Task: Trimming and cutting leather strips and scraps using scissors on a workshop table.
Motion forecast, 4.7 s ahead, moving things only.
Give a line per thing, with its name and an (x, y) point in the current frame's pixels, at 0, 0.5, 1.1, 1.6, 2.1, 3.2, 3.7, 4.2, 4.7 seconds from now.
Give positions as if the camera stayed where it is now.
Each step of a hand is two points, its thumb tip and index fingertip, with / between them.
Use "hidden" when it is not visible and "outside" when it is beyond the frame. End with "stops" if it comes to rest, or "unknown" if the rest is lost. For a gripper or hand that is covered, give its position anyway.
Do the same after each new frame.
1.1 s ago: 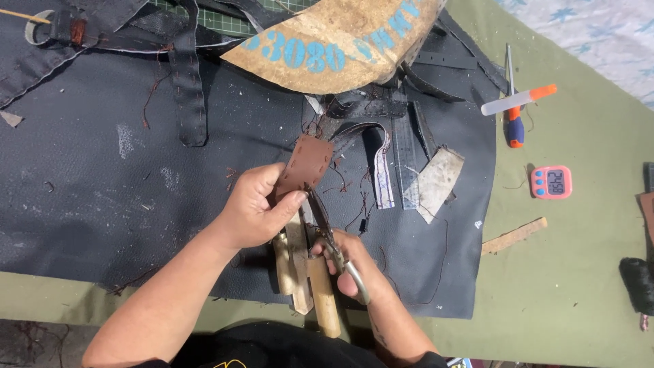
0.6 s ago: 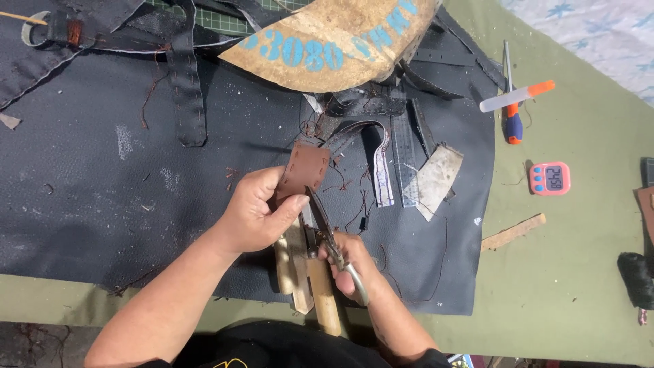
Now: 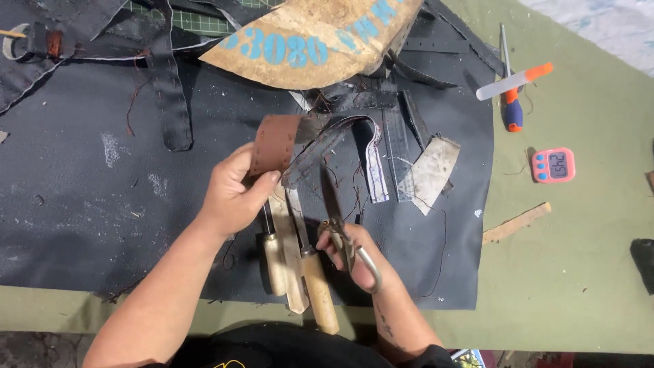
brown leather strip: (274, 145) (271, 149) (275, 152) (278, 156) (283, 168) (317, 170) (342, 187) stops
large metal scissors: (340, 230) (324, 234) (323, 233) (323, 234) (322, 242) (349, 185) (363, 183) stops
left hand: (274, 173)/(283, 162) (262, 163)/(266, 165) (267, 171)/(266, 180) (267, 175)/(271, 182) (274, 179)/(279, 193) (302, 188)/(294, 202) (324, 207)/(310, 216) (315, 203)/(303, 215) (314, 196)/(311, 213)
right hand: (360, 266)/(323, 249) (354, 286)/(315, 248) (350, 281)/(315, 248) (350, 283)/(315, 250) (346, 291)/(310, 248) (355, 199)/(367, 189) (336, 213)/(343, 205) (368, 200)/(366, 202) (319, 226)/(327, 213)

